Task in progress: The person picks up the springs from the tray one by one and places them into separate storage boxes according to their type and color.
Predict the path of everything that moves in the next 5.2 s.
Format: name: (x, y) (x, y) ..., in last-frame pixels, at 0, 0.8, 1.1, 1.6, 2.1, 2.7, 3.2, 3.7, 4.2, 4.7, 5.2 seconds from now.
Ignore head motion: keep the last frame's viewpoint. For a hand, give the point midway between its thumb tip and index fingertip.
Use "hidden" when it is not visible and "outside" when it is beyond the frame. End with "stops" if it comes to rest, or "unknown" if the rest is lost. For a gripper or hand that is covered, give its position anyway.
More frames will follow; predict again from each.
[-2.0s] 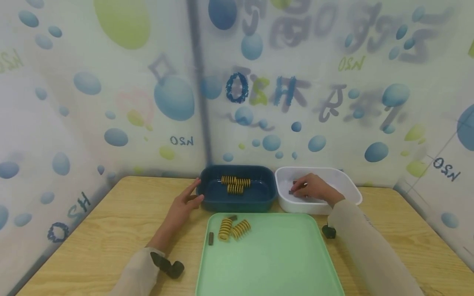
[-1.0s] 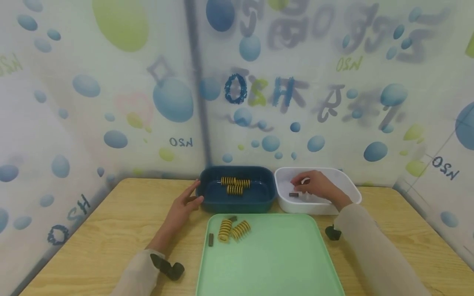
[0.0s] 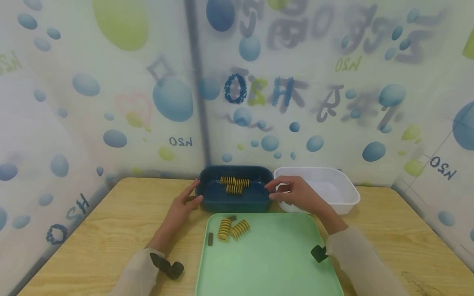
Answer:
right hand: (265, 194) (242, 222) (241, 223) (241, 228) (242, 228) (243, 235) (243, 234) (242, 234) (243, 233) (243, 230) (240, 221)

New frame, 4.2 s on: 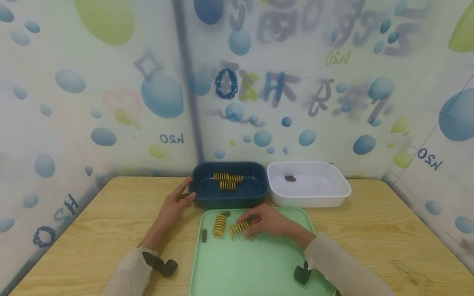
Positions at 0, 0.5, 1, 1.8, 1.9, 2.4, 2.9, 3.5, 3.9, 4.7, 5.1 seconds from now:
large yellow spring: (238, 228) (238, 225) (235, 216) (228, 195) (228, 193) (225, 187) (222, 183) (218, 188) stops
right hand: (236, 229) (236, 226) (234, 218) (226, 195) (225, 193) (224, 186) (219, 184) (216, 188) (216, 189) stops

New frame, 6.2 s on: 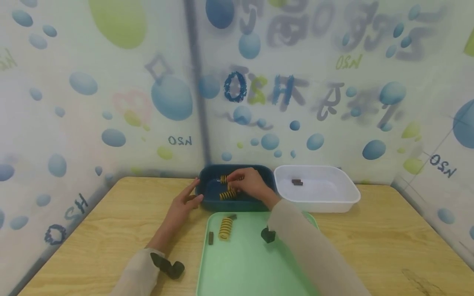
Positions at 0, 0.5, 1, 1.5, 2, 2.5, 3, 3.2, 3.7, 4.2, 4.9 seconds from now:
large yellow spring: (226, 229) (226, 229) (226, 229) (226, 229) (225, 228) (226, 229) (233, 229) stops
right hand: (224, 182) (226, 183) (220, 207) (220, 221) (221, 225) (222, 229) (226, 233) stops

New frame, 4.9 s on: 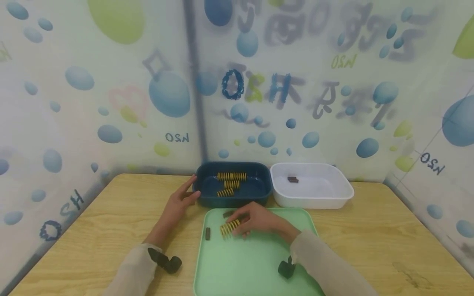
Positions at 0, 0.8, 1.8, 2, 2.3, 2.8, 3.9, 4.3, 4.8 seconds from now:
large yellow spring: (231, 227) (234, 208) (245, 186) (245, 185) (244, 186) (242, 185) (235, 187) stops
right hand: (226, 229) (231, 211) (240, 187) (240, 186) (239, 186) (237, 186) (235, 187) (235, 187) (237, 177)

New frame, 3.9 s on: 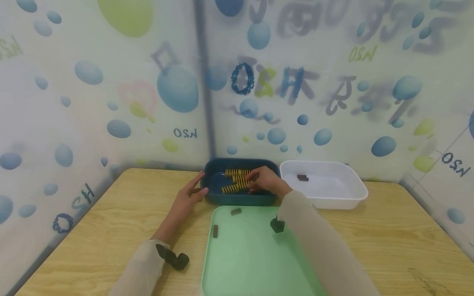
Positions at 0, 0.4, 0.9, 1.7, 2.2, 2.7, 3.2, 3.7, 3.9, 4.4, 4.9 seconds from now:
small brown spring: (236, 211) (236, 211) (236, 211) (236, 211) (236, 211) (239, 219) (241, 223) (241, 227) stops
right hand: (243, 184) (243, 185) (245, 175) (230, 211) (231, 215) (233, 219) (234, 226) (236, 228) stops

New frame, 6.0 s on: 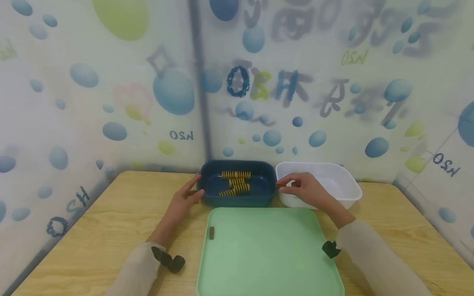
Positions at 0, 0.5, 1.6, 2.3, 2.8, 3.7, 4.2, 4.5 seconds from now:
small brown spring: (280, 186) (292, 177) (289, 187) stops
right hand: (274, 188) (286, 178) (283, 187) (283, 187) (283, 168) (222, 214) (218, 226) (216, 232)

